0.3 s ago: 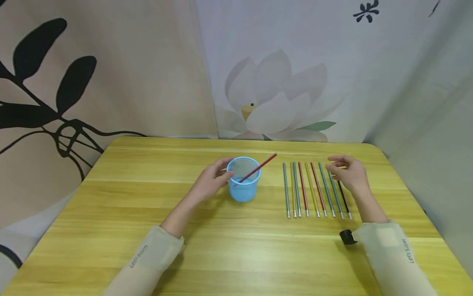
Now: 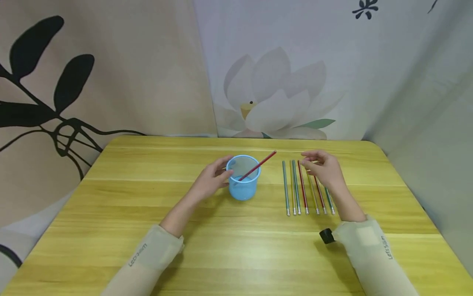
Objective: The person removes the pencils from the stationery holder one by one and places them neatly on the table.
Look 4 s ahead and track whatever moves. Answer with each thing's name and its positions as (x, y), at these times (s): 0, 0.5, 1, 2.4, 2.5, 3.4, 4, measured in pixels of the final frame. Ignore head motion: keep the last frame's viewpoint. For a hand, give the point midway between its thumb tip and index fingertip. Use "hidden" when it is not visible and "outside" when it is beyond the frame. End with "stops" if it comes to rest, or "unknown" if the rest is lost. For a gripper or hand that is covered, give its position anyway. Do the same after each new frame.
red pencil: (258, 166) (258, 166) (257, 166) (301, 142) (306, 141) (348, 147) hidden
right hand: (298, 157) (267, 161) (257, 162) (308, 132) (313, 131) (345, 128) unknown

